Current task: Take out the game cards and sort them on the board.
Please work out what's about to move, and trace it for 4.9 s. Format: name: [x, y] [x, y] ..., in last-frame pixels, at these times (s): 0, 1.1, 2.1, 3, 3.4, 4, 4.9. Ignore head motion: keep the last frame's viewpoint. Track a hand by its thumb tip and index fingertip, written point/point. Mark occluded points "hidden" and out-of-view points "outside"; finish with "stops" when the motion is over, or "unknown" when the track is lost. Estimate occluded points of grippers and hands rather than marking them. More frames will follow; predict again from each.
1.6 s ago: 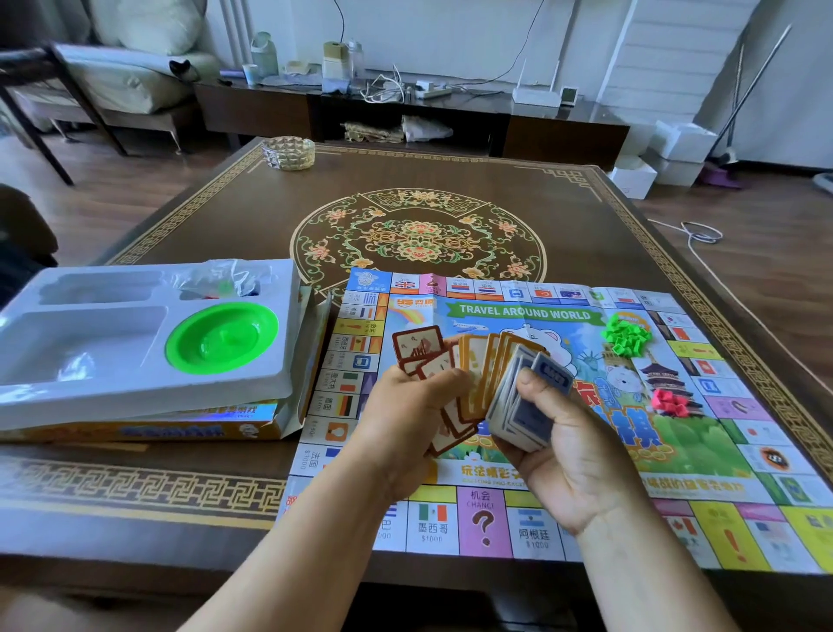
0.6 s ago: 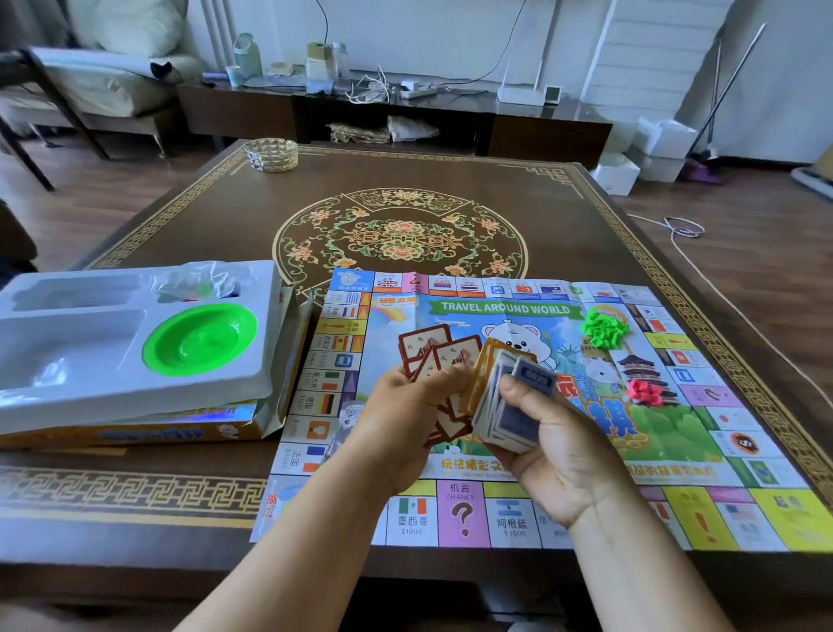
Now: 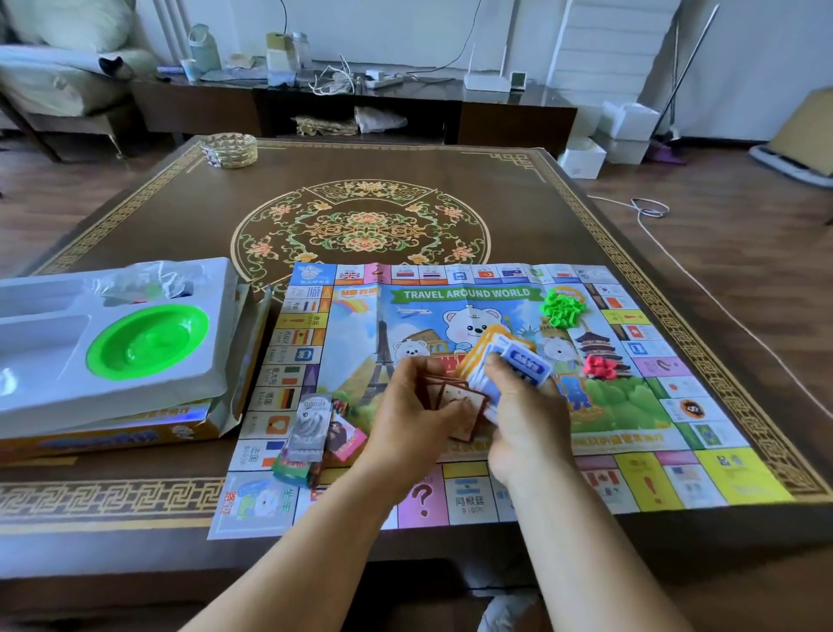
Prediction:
stack of dark red-bordered cards: [453, 404] [443, 394] [435, 387] [395, 291] stops
stack of orange-bordered cards: [483, 351] [467, 349] [460, 333] [435, 340] [429, 341] [439, 342] [426, 343]
stack of blue and white cards: [510, 371] [496, 362] [490, 348] [465, 353] [463, 357] [476, 357] [485, 356]
left hand: [470, 401]/[451, 376] [432, 407]/[444, 395] [404, 399]/[421, 381] [379, 288]/[389, 294] [386, 287]/[378, 288] [420, 304]/[429, 323] [445, 352]/[456, 345]
right hand: [488, 353]/[493, 359] [469, 347]/[478, 355] [462, 332]/[474, 346] [442, 332]/[453, 342] [438, 334]/[449, 339] [449, 336]/[461, 342] [459, 339]/[463, 334]

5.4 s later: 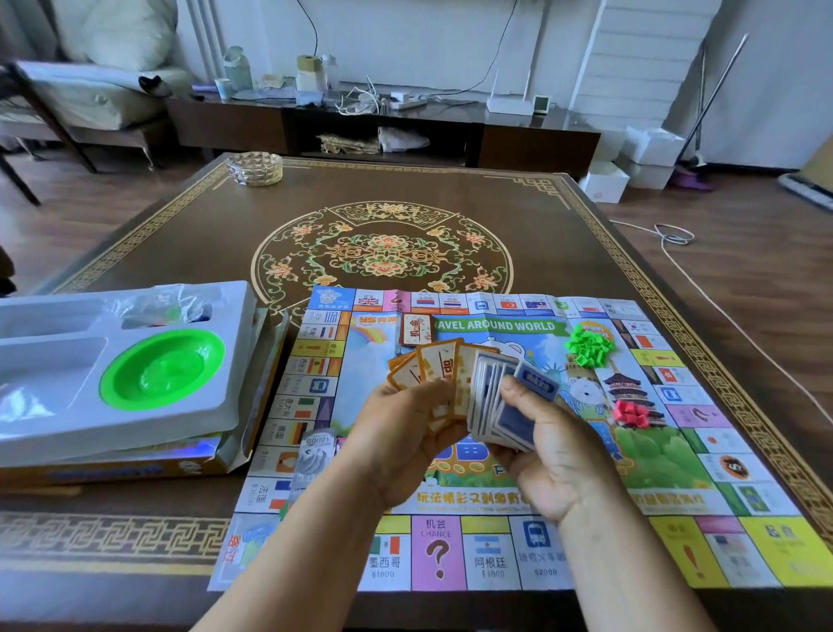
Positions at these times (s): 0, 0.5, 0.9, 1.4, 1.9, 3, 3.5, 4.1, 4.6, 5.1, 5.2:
stack of orange-bordered cards: [435, 375] [429, 390] [428, 381] [415, 374] [415, 374] [418, 380] [428, 386] [440, 388] [475, 400] [473, 426] [474, 424]
stack of blue and white cards: [513, 401] [507, 396] [502, 397] [498, 395] [489, 394] [499, 399] [500, 402] [533, 406] [531, 420] [519, 437] [515, 437]
left hand: [458, 387]/[469, 378] [464, 388]/[465, 369] [469, 394]/[478, 381] [460, 390]/[466, 377] [454, 386]/[460, 369] [463, 383]/[468, 379] [468, 380]/[478, 381] [472, 375]/[469, 358] [490, 415]/[516, 425] [480, 426]/[486, 414] [477, 425]/[488, 412]
right hand: [489, 381]/[486, 376] [489, 380]/[483, 375] [481, 384]/[475, 369] [481, 384]/[468, 368] [470, 390]/[464, 370] [484, 384]/[487, 375] [481, 386]/[485, 378] [505, 395]/[506, 376] [519, 426]/[512, 398] [519, 443]/[506, 413] [504, 437]/[503, 414]

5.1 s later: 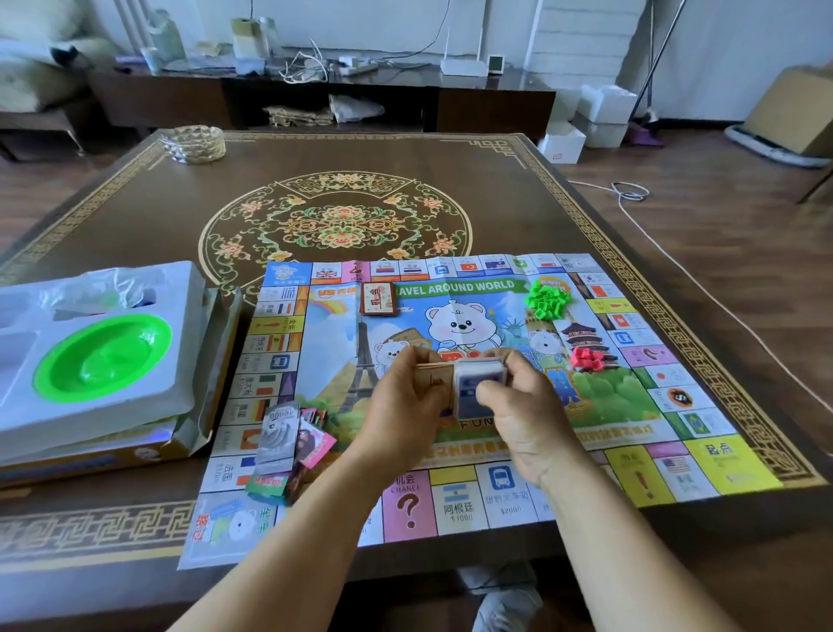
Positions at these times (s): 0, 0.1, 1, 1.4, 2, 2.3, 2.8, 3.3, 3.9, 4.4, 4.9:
stack of orange-bordered cards: [435, 383] [436, 382] [432, 366] [435, 366] [438, 365] [443, 369] [450, 368] [441, 380] [434, 372] [430, 354] [425, 290]
stack of blue and white cards: [479, 388] [475, 389] [472, 369] [446, 402] [484, 371] [489, 372] [496, 373] [470, 390] [475, 374] [479, 354] [472, 286]
left hand: [442, 383]/[447, 371] [439, 382]/[449, 369] [427, 374]/[435, 358] [415, 394]/[423, 364] [432, 372]/[438, 359] [449, 371]/[445, 365] [458, 370]/[455, 373] [436, 386]/[446, 379] [417, 369]/[416, 383] [411, 354]/[415, 362] [412, 286]/[407, 279]
right hand: [479, 394]/[465, 367] [465, 391]/[463, 369] [499, 364]/[476, 351] [471, 410]/[455, 400] [484, 382]/[477, 354] [490, 385]/[494, 359] [489, 384]/[507, 368] [480, 396]/[459, 375] [483, 382]/[479, 361] [488, 362]/[482, 340] [481, 294]/[490, 288]

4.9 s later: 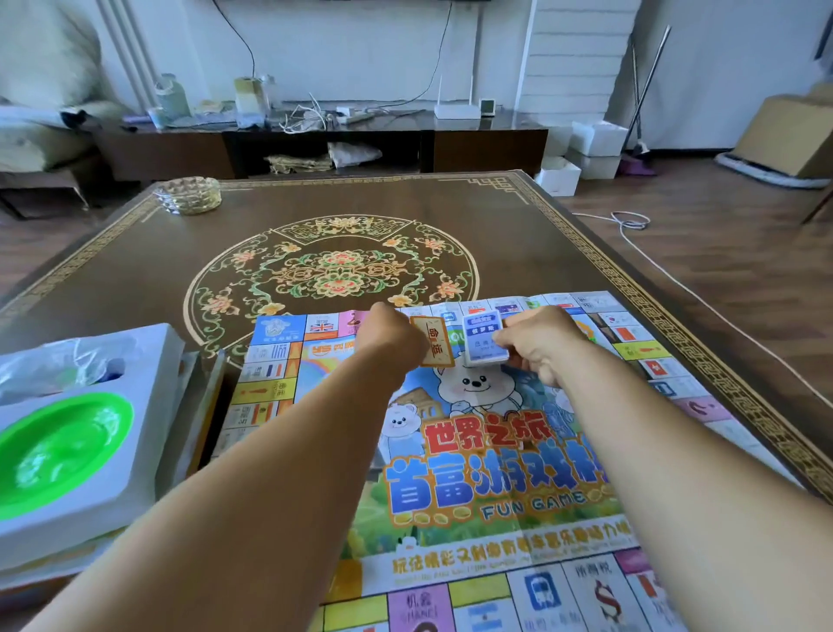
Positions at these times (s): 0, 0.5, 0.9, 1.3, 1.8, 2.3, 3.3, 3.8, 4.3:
stack of blue and white cards: [484, 336] [481, 340] [468, 344] [468, 343] [478, 341] [478, 341] [473, 338] [477, 339] [486, 337]
left hand: [417, 338]/[411, 331] [407, 333]/[410, 337] [412, 332]/[420, 334] [411, 334]/[423, 336] [451, 385]/[456, 357] [464, 390]/[476, 344] [441, 364]/[443, 323] [451, 343]/[454, 299] [480, 347]/[461, 316]
right hand: [494, 343]/[504, 335] [498, 340]/[504, 335] [496, 338]/[501, 335] [497, 341]/[497, 338] [482, 361]/[495, 340] [489, 355]/[503, 336] [459, 369]/[454, 321] [468, 350]/[478, 288] [496, 351]/[500, 316]

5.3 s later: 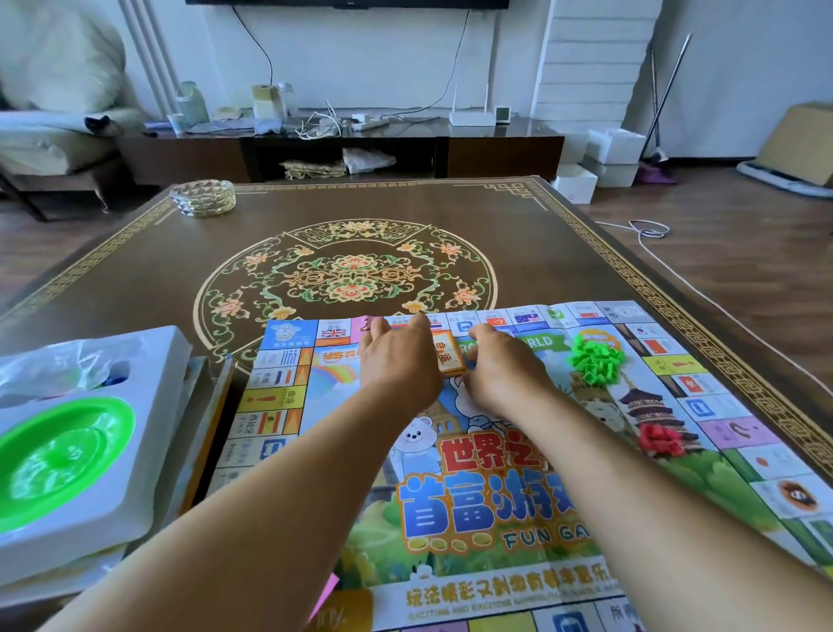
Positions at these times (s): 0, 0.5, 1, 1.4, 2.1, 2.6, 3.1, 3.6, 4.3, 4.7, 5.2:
left hand: [427, 364]/[419, 326] [414, 348]/[412, 287] [416, 386]/[415, 313] [412, 384]/[411, 318] [398, 357]/[406, 292] [407, 393]/[409, 338] [404, 382]/[402, 305] [388, 388]/[383, 310] [409, 376]/[422, 324] [369, 360]/[358, 330] [374, 367]/[376, 359]
right hand: [469, 366]/[469, 337] [477, 358]/[472, 315] [419, 380]/[417, 309] [423, 374]/[420, 319] [455, 350]/[449, 296] [449, 362]/[439, 309] [433, 347]/[419, 312] [417, 360]/[399, 317] [479, 360]/[464, 313] [463, 357]/[434, 321] [429, 380]/[385, 347]

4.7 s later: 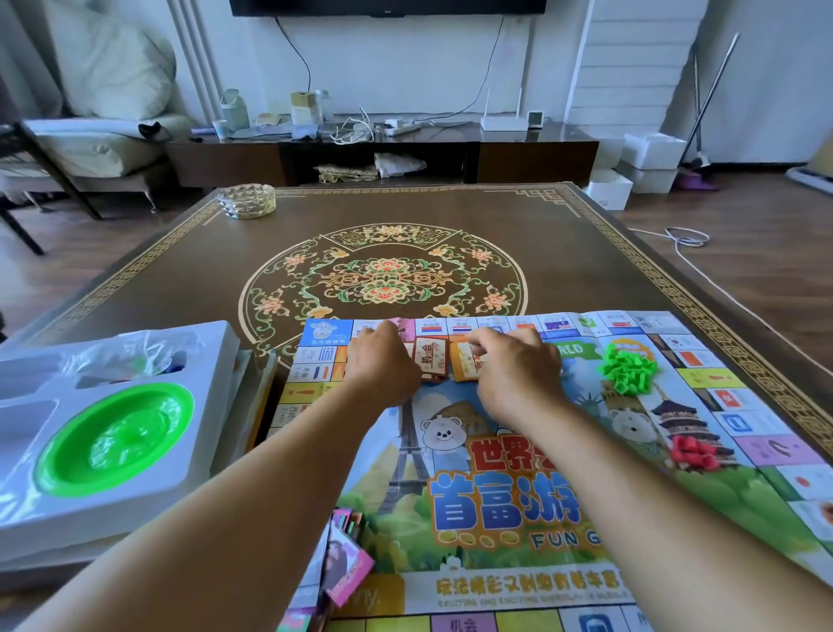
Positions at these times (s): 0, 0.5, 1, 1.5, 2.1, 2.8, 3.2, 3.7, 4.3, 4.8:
bundle of colorful play money: [333, 567] [333, 567] [333, 567] [333, 567] [333, 567] [319, 569] [332, 552] [344, 526] [381, 487] [377, 476]
left hand: [402, 359]/[392, 331] [406, 367]/[408, 359] [405, 369]/[395, 356] [457, 393]/[465, 356] [501, 432]/[503, 383] [321, 560]/[290, 551] [341, 550]/[309, 544] [364, 541]/[337, 532] [422, 514]/[437, 493] [405, 472]/[402, 480]
right hand: [494, 360]/[466, 325] [460, 381]/[418, 347] [448, 382]/[410, 344] [554, 397]/[557, 346] [548, 393]/[552, 344] [349, 588]/[350, 548] [354, 582]/[345, 625] [363, 587]/[329, 559] [391, 456]/[391, 471] [404, 430]/[407, 423]

